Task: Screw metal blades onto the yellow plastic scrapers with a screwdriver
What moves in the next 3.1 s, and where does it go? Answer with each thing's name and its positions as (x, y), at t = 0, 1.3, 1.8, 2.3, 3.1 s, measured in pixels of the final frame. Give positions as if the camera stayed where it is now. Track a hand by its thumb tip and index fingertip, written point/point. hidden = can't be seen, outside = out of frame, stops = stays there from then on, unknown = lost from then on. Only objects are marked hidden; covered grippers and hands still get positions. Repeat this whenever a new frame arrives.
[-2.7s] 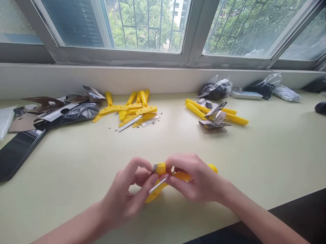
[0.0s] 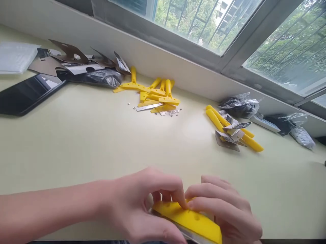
yellow plastic scraper with metal blade: (191, 218) (193, 215) (181, 159) (179, 158) (174, 159)
small clear-handled screwdriver: hidden (219, 238) hidden hidden (190, 138)
left hand: outside/(184, 219) outside/(164, 208) (172, 149)/(179, 168) (171, 149)/(176, 163) (173, 146)/(160, 148)
right hand: (206, 224)/(192, 210) (197, 216)/(187, 205) (183, 154)/(185, 160) (180, 153)/(183, 161) (185, 136)/(177, 139)

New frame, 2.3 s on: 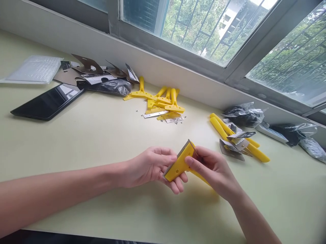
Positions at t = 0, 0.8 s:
left hand: (178, 155)/(183, 169) (180, 153)/(167, 154)
right hand: (187, 159)/(189, 167) (191, 144)/(183, 146)

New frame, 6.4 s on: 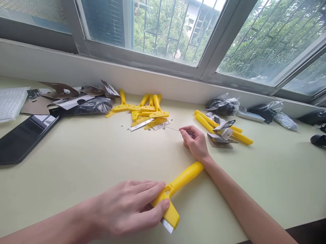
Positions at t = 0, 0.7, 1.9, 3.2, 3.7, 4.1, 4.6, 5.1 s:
yellow plastic scraper with metal blade: (172, 188) (167, 176) (161, 171) (161, 172) (161, 172) (161, 172) (163, 171) (158, 159)
small clear-handled screwdriver: (184, 132) (188, 128) (188, 161) (185, 159) (186, 160) (189, 159) (209, 169) (226, 177)
small metal screw: (167, 127) (169, 123) (152, 160) (150, 162) (149, 162) (151, 158) (164, 172) (175, 183)
left hand: (157, 211)/(168, 206) (158, 182)/(157, 175) (160, 171)/(152, 166) (159, 171)/(153, 166) (159, 171)/(153, 165) (159, 173)/(154, 166) (158, 172)/(153, 166) (155, 161)/(150, 156)
right hand: (180, 130)/(180, 133) (186, 126)/(186, 128) (188, 161)/(184, 163) (185, 152)/(178, 158) (187, 154)/(182, 161) (190, 155)/(185, 159) unknown

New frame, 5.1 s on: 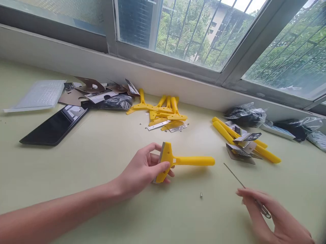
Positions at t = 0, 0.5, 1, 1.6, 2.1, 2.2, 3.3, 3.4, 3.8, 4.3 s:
yellow plastic scraper with metal blade: (177, 161) (179, 164) (176, 167) (179, 169) (173, 167) (173, 166) (180, 158) (180, 158) (183, 160) (181, 161)
small clear-handled screwdriver: (250, 194) (228, 189) (222, 203) stops
left hand: (176, 164)/(168, 157) (177, 167)/(172, 161) (178, 170)/(177, 163) (178, 168)/(177, 164) (177, 167)/(170, 163) (175, 162)/(171, 162) (176, 171)/(169, 170) (177, 169)/(169, 169) (174, 162)/(171, 167) (174, 164)/(170, 165)
right hand: (244, 201)/(241, 194) (231, 199)/(227, 189) (171, 159)/(169, 151) (174, 155)/(172, 154) (172, 155)/(172, 164) (172, 154)/(172, 162) (175, 158)/(177, 156) (174, 157)/(177, 155) (181, 155)/(180, 155) (177, 158)/(178, 158)

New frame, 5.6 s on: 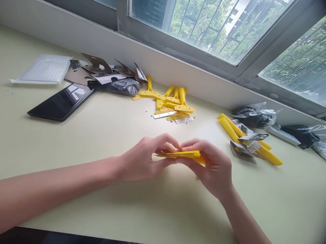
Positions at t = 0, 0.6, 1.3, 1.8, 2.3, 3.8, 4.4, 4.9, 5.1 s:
yellow plastic scraper with metal blade: (187, 155) (187, 180) (197, 175) (193, 176) (193, 177) (179, 159) (177, 157) (176, 157) (175, 158)
left hand: (178, 163)/(179, 153) (169, 174)/(174, 187) (177, 173)/(180, 174) (174, 176)/(176, 178) (171, 176)/(178, 184) (182, 155)/(186, 164) (183, 152)/(183, 157) (183, 150)/(180, 154) (183, 151)/(178, 154)
right hand: (180, 160)/(184, 155) (188, 181)/(179, 178) (200, 175)/(190, 170) (194, 175)/(185, 174) (195, 176)/(184, 174) (176, 161)/(176, 162) (174, 155)/(179, 165) (174, 154)/(181, 164) (171, 154)/(180, 163)

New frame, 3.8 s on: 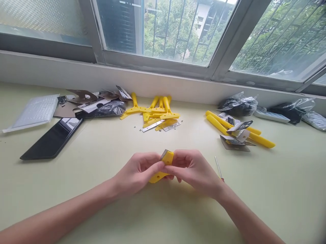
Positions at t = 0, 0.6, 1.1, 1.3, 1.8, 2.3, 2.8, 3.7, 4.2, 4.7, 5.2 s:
yellow plastic scraper with metal blade: (166, 168) (166, 167) (165, 167) (165, 167) (173, 163) (172, 165) (162, 166) (162, 168) (163, 167) (163, 167) (166, 156)
small metal screw: (193, 180) (193, 180) (193, 180) (193, 180) (193, 180) (178, 169) (162, 156) hidden hidden hidden (157, 149)
left hand: (167, 164)/(173, 172) (168, 161)/(171, 165) (169, 159)/(169, 163) (169, 160)/(167, 163) (166, 155)/(163, 157) (165, 157)/(164, 159) (165, 157)/(166, 160) (166, 161)/(165, 165) (168, 165)/(166, 164) (166, 163)/(163, 163) (161, 153)/(158, 152)
right hand: (163, 171)/(165, 171) (164, 165)/(170, 173) (164, 164)/(172, 172) (162, 164)/(173, 171) (205, 187)/(198, 188) (195, 184)/(192, 195) (164, 157)/(160, 158) (162, 157)/(165, 155) (162, 157)/(164, 158) (161, 155)/(163, 157) (227, 177)/(240, 173)

